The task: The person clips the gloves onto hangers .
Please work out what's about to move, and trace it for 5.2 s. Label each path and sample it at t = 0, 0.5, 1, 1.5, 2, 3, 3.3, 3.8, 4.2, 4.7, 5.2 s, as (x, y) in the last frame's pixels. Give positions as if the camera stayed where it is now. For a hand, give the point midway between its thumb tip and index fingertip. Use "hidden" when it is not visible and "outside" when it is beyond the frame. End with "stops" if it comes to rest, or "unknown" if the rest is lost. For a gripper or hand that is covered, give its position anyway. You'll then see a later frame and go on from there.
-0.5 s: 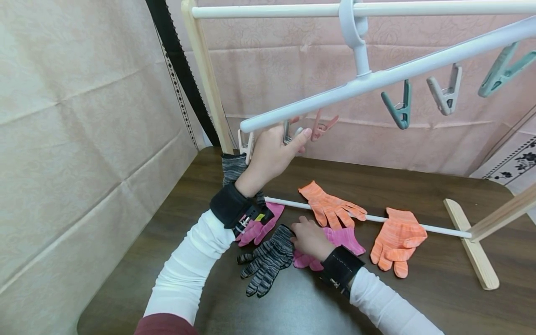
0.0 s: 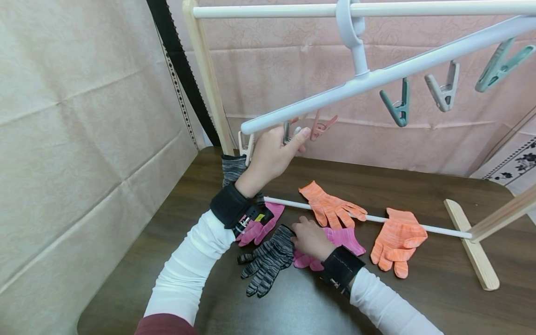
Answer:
black and grey striped glove: (271, 259) (271, 253) (272, 252) (274, 251) (277, 247) (285, 236) (288, 231) (289, 220) (290, 215) (290, 209) (288, 203)
right hand: (289, 237) (290, 232) (291, 231) (294, 231) (292, 225) (293, 207) (295, 202) (296, 194) (298, 188) (298, 182) (298, 173)

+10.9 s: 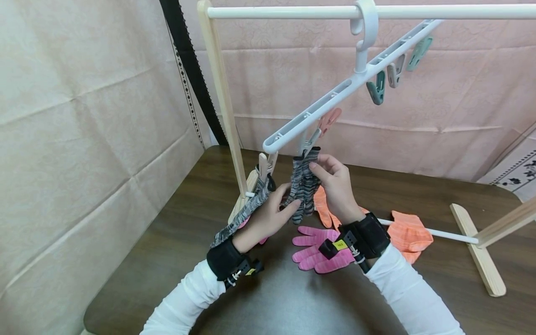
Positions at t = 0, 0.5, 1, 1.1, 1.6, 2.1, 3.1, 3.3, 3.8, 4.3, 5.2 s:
pink glove: (264, 238) (264, 238) (264, 238) (264, 238) (264, 238) (268, 222) (268, 233) (269, 239) (267, 247) (268, 248) (269, 253)
left hand: (297, 193) (289, 203) (282, 208) (281, 210) (268, 217) (263, 216) (256, 237) (256, 242) (273, 231) (285, 227) (284, 233)

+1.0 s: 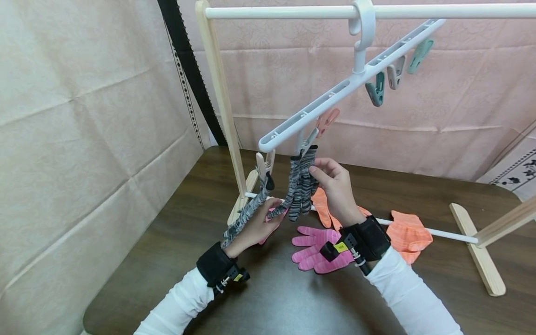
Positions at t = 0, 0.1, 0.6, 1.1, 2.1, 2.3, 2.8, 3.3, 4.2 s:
pink glove: (269, 226) (269, 226) (269, 226) (266, 222) (266, 233) (267, 239) (265, 247) (266, 248) (267, 253)
left hand: (281, 208) (280, 210) (267, 217) (262, 216) (255, 237) (255, 242) (272, 231) (284, 227) (283, 233)

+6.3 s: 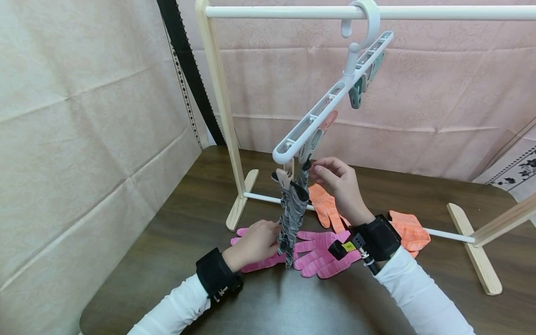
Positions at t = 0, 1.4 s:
right hand: (313, 167) (327, 118)

